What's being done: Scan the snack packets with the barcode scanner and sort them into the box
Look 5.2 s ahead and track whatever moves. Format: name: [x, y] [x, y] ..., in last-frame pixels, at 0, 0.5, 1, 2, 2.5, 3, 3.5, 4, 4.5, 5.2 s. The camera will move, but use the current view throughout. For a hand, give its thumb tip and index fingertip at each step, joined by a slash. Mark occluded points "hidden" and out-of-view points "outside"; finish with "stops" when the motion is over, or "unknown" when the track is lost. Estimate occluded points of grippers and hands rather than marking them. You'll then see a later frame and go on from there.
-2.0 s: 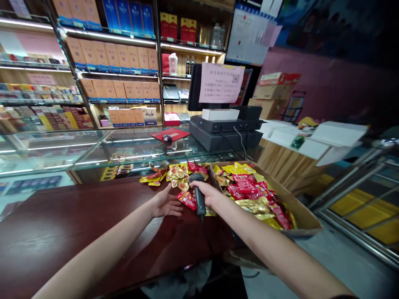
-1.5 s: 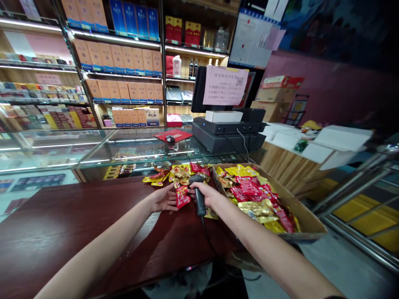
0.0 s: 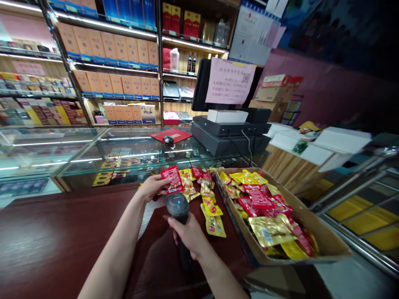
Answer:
black handheld barcode scanner: [180, 221] [182, 220] [183, 220] [328, 177] [232, 180] [171, 182] [190, 189] [193, 176] [186, 185] [183, 191]
red snack packet: [172, 179] [171, 179] [172, 180] [277, 191] hidden hidden hidden hidden hidden hidden
gold foil snack packet: hidden hidden hidden hidden hidden [161, 182] [168, 184] [177, 181] [169, 162] [173, 164]
left hand: [173, 180]/[172, 180] [172, 180]/[171, 181] [173, 180]/[172, 182] [252, 144]/[249, 158] [158, 161]/[159, 168] [163, 182]/[159, 177] [164, 181]/[161, 181] [185, 188]/[183, 183] [174, 164]/[172, 164] [176, 165]/[175, 164]
right hand: [168, 217]/[169, 218] [170, 217]/[173, 221] [172, 216]/[174, 218] [311, 168]/[309, 164] unknown

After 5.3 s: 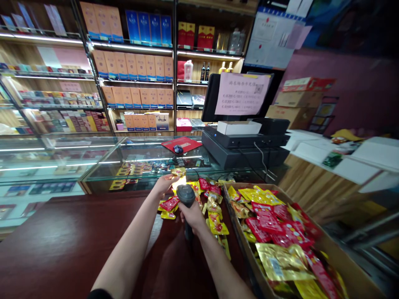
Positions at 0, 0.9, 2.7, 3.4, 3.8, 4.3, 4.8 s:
black handheld barcode scanner: [186, 205] [285, 211] [191, 202] [195, 202] [195, 202] [208, 203] [283, 216]
gold foil snack packet: [179, 177] [260, 197] hidden hidden hidden hidden hidden
red snack packet: [170, 203] [170, 203] [180, 202] [185, 193] [185, 192] [191, 199] [242, 197]
left hand: [181, 179]/[181, 178] [238, 175]/[252, 189] [181, 199]/[177, 191] [190, 189]/[186, 184] [190, 189]/[186, 184] [187, 185]/[189, 192] [219, 164]/[239, 190]
right hand: [178, 204]/[180, 209] [280, 196]/[275, 191] [184, 193]/[184, 193] [188, 196]/[189, 200] [189, 197]/[189, 200] [202, 192]/[201, 193] [277, 198]/[269, 194]

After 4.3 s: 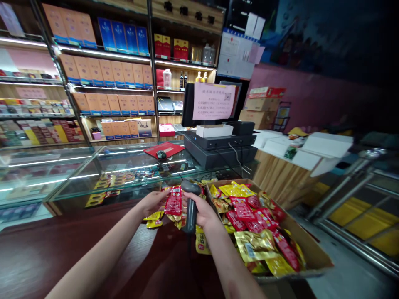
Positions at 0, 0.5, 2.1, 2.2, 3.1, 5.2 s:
black handheld barcode scanner: [191, 203] [250, 204] [189, 209] [188, 210] [178, 210] [260, 222]
red snack packet: [175, 202] [221, 193] [250, 215] stops
gold and orange snack packet: hidden [176, 212] [176, 212] [176, 212] [165, 207] hidden
left hand: [170, 189]/[173, 195] [197, 165]/[216, 187] [161, 197]/[172, 212] [166, 198]/[173, 212] [171, 199]/[170, 195] [209, 172]/[224, 192]
right hand: [184, 193]/[184, 194] [244, 189]/[239, 187] [181, 200]/[183, 201] [180, 201]/[180, 202] [170, 204]/[171, 210] [254, 203]/[247, 202]

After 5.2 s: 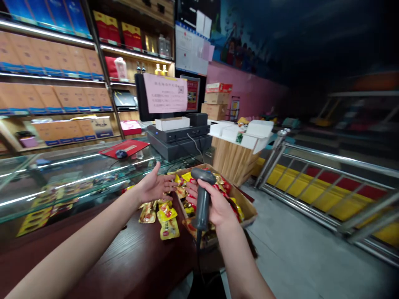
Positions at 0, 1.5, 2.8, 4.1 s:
black handheld barcode scanner: [203, 195] [142, 202] [149, 206] [214, 195]
yellow snack packet: hidden [131, 206] [135, 193] hidden
left hand: [161, 162]/[178, 177] [128, 212]/[129, 213] [135, 196]/[128, 195] [165, 161]/[181, 179]
right hand: [198, 181]/[194, 182] [133, 200]/[135, 198] [139, 204]/[141, 202] [211, 179]/[204, 181]

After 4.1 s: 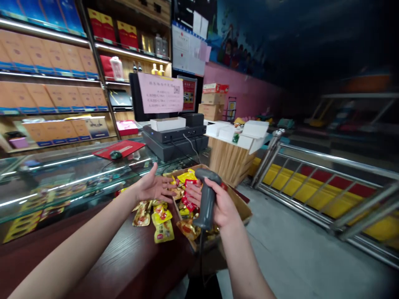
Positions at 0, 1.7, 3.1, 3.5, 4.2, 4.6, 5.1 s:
black handheld barcode scanner: [208, 197] [129, 218] [136, 214] [142, 207] [246, 197] [244, 196] [163, 208]
yellow snack packet: hidden hidden [120, 211] [125, 201] [214, 185] [227, 201] [227, 201]
right hand: [205, 180]/[198, 182] [117, 217]/[122, 219] [128, 206]/[126, 207] [134, 197]/[133, 198] [240, 184]/[236, 182] [238, 185]/[234, 182] [156, 197]/[154, 196]

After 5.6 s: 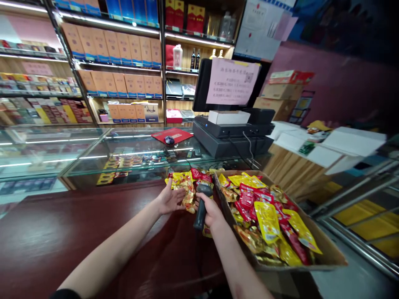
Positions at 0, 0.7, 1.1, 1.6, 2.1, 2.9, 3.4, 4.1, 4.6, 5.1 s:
black handheld barcode scanner: [201, 204] [200, 203] [195, 211] [193, 211] [198, 209] [273, 177] [253, 199] [220, 237] [208, 231] [206, 211]
gold foil snack packet: [189, 198] [184, 200] [177, 185] [177, 184] [177, 200] [246, 176] hidden hidden hidden hidden
olive-yellow snack packet: [209, 229] [209, 229] [209, 229] [209, 229] [209, 229] [209, 229] [209, 229] [209, 229] [195, 215] [186, 197]
left hand: [173, 179]/[188, 189] [185, 190]/[186, 191] [178, 177]/[177, 174] [177, 176]/[177, 174] [174, 183]/[178, 193] [224, 146]/[240, 165] [210, 151]/[225, 169] [189, 200]/[201, 216] [199, 215]/[195, 214] [190, 198]/[186, 195]
right hand: [196, 193]/[197, 196] [193, 195]/[191, 192] [187, 206]/[187, 207] [185, 210]/[185, 212] [192, 195]/[189, 197] [270, 163]/[267, 167] unknown

